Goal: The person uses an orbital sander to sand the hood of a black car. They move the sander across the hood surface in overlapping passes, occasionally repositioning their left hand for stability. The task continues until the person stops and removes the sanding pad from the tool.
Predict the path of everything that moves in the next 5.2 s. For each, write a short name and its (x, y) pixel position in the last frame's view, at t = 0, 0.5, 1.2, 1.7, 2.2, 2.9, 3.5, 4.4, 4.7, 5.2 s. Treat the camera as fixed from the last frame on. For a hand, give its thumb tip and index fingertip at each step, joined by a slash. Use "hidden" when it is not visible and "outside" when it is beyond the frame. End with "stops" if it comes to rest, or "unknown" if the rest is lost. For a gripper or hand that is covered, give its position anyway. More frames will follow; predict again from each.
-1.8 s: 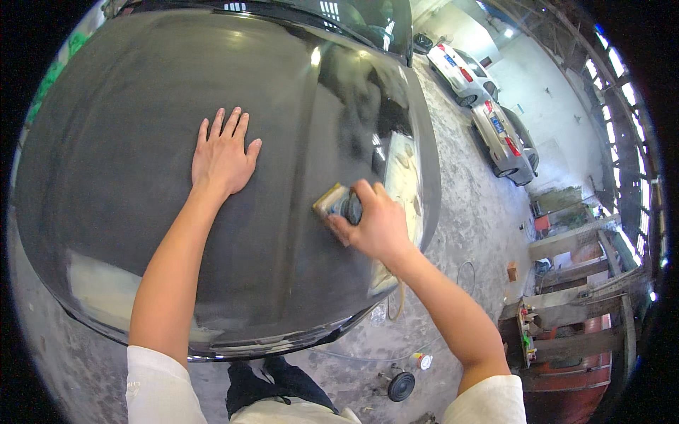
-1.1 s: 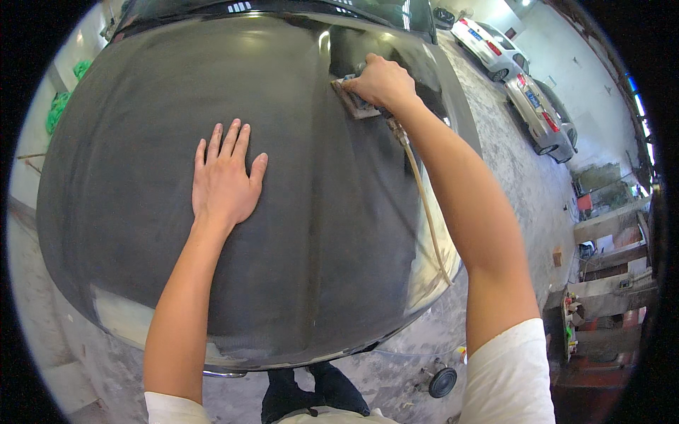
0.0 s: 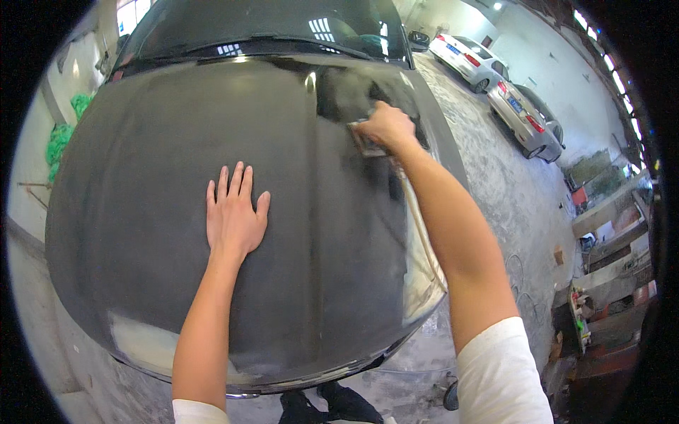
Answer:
pneumatic orbital sander: (370, 136) (341, 135) (394, 145) (394, 142) (356, 142) (382, 159) (408, 170) (385, 190) (399, 172) (382, 255)
right hand: (355, 126)/(379, 115) (332, 125)/(350, 113) (379, 137)/(403, 124) (380, 133)/(404, 121) (340, 134)/(366, 113) (365, 148)/(392, 130) (394, 162)/(422, 153) (378, 185)/(404, 164) (385, 165)/(412, 155) (375, 259)/(396, 230)

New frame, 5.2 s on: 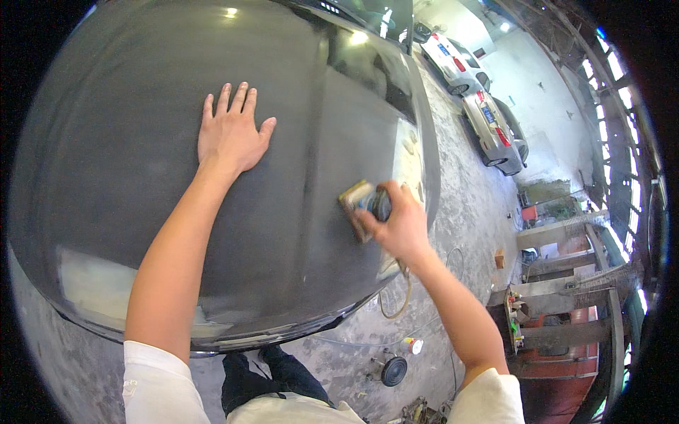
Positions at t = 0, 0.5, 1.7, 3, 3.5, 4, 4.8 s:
pneumatic orbital sander: (365, 207) (349, 108) (312, 248) (332, 237) (327, 265) (341, 230) (386, 95)
left hand: (267, 118)/(249, 87) (269, 117)/(250, 86) (263, 146)/(249, 114) (254, 146)/(237, 110) (259, 197)/(243, 162) (282, 252)/(260, 229) (267, 283)/(227, 265)
right hand: (359, 209)/(382, 185) (336, 101)/(365, 87) (334, 265)/(318, 235) (329, 256)/(346, 223) (331, 283)/(337, 255) (343, 236)/(349, 211) (385, 93)/(387, 74)

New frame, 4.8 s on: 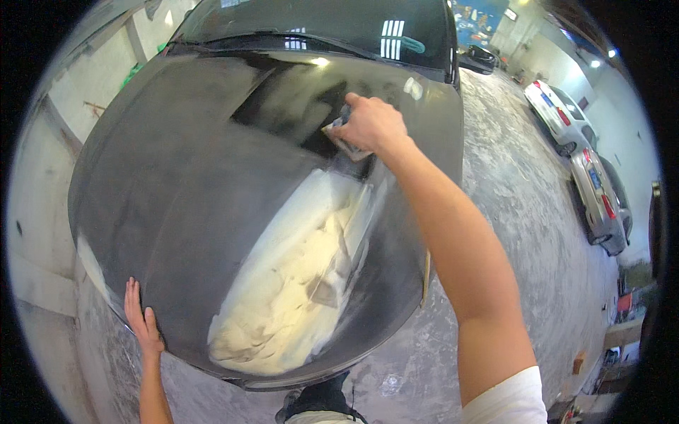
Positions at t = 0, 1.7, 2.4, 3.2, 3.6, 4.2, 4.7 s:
pneumatic orbital sander: (348, 135) (355, 151) (321, 152) (235, 111) (267, 92) (257, 109) (288, 71)
left hand: (146, 308)/(134, 283) (248, 206)/(206, 202) (243, 196)/(205, 191) unknown
right hand: (335, 132)/(353, 103) (352, 155)/(350, 127) (315, 160)/(315, 125) (223, 117)/(226, 90) (254, 92)/(257, 72) (245, 105)/(243, 93) (280, 64)/(279, 57)

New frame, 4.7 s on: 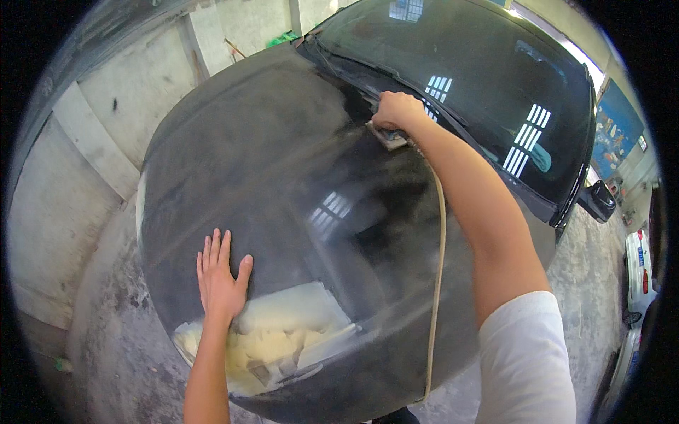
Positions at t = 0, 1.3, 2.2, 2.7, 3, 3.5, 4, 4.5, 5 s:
pneumatic orbital sander: (388, 131) (399, 141) (329, 174) (331, 177) (332, 179) (356, 159) (415, 135) (336, 153) (442, 172)
right hand: (380, 121)/(386, 110) (386, 130)/(395, 119) (314, 170)/(321, 146) (319, 178)/(327, 143) (317, 176)/(326, 149) (343, 155)/(351, 130) (405, 124)/(411, 110) (324, 142)/(330, 127) (430, 168)/(445, 149)

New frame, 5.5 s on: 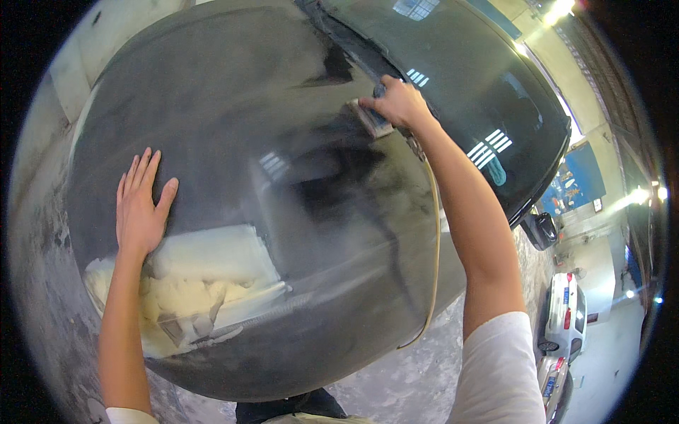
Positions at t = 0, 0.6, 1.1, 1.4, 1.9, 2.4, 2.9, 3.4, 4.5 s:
pneumatic orbital sander: (375, 113) (424, 185) (394, 144) (318, 142) (391, 130) (263, 147) (325, 116) (265, 126) hidden
right hand: (362, 103)/(385, 90) (417, 176)/(437, 164) (382, 132)/(406, 121) (298, 136)/(330, 110) (371, 116)/(399, 107) (250, 137)/(279, 111) (309, 104)/(338, 90) (256, 112)/(275, 93) (211, 140)/(227, 111)

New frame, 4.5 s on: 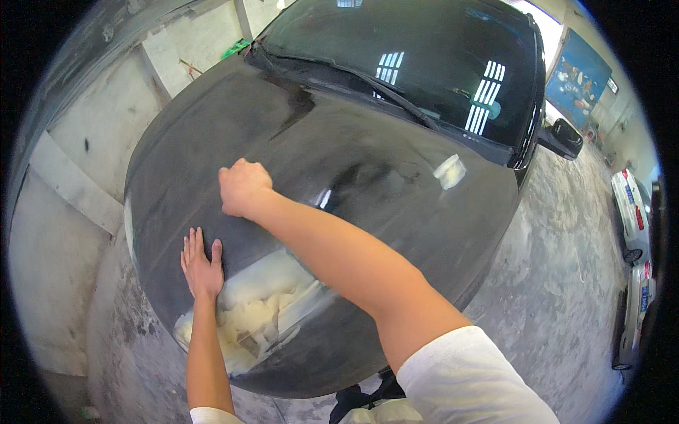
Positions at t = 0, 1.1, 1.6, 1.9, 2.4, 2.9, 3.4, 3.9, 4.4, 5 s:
pneumatic orbital sander: hidden hidden (368, 130) (273, 191) (362, 142) (261, 226) (378, 140) (268, 219) (364, 162) (354, 173)
right hand: (232, 203)/(234, 178) (250, 200)/(254, 177) (351, 122)/(365, 110) (275, 189)/(284, 164) (347, 139)/(360, 120) (260, 223)/(266, 192) (357, 137)/(376, 116) (275, 219)/(277, 193) (351, 158)/(367, 137) (348, 169)/(359, 145)

